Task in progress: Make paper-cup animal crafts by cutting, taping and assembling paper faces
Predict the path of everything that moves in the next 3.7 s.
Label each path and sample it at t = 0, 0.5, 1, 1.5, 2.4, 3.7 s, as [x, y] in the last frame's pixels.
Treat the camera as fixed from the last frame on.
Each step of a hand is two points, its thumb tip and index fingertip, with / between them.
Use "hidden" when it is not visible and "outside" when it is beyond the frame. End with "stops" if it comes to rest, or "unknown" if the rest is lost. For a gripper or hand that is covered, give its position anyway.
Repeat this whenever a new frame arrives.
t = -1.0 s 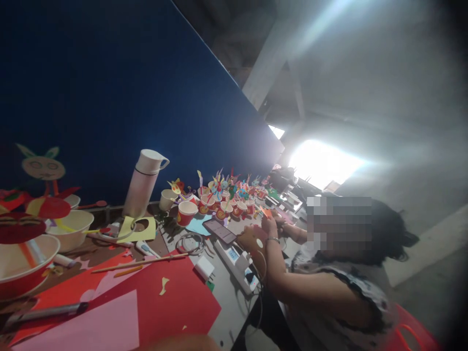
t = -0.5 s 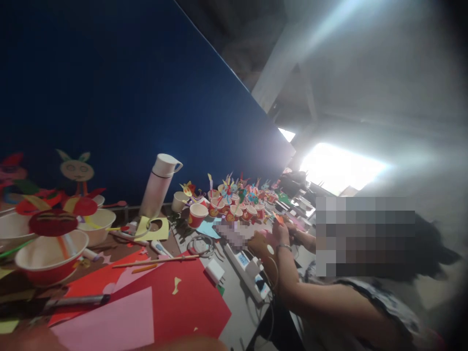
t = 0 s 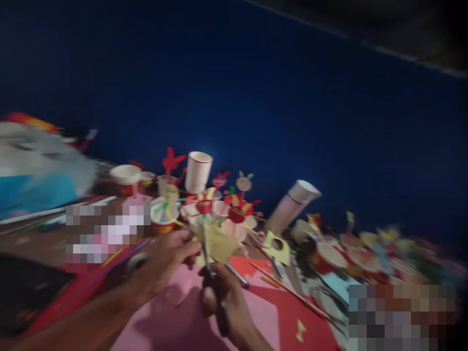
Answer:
black-handled scissors: [211, 273] [203, 274] [203, 275] [201, 278] [207, 270] [209, 272]
yellow paper piece: [219, 243] [210, 250] [207, 252] [205, 254] [212, 249] [217, 253]
left hand: [197, 244]/[198, 249] [193, 252]/[191, 255] [192, 253]/[189, 256] [191, 253]/[186, 256] [196, 244]/[197, 247] [204, 258]/[204, 268]
right hand: [197, 294]/[199, 279] [196, 295]/[195, 284] [198, 295]/[195, 284] [191, 303]/[195, 285] [205, 286]/[197, 283] [220, 287]/[195, 288]

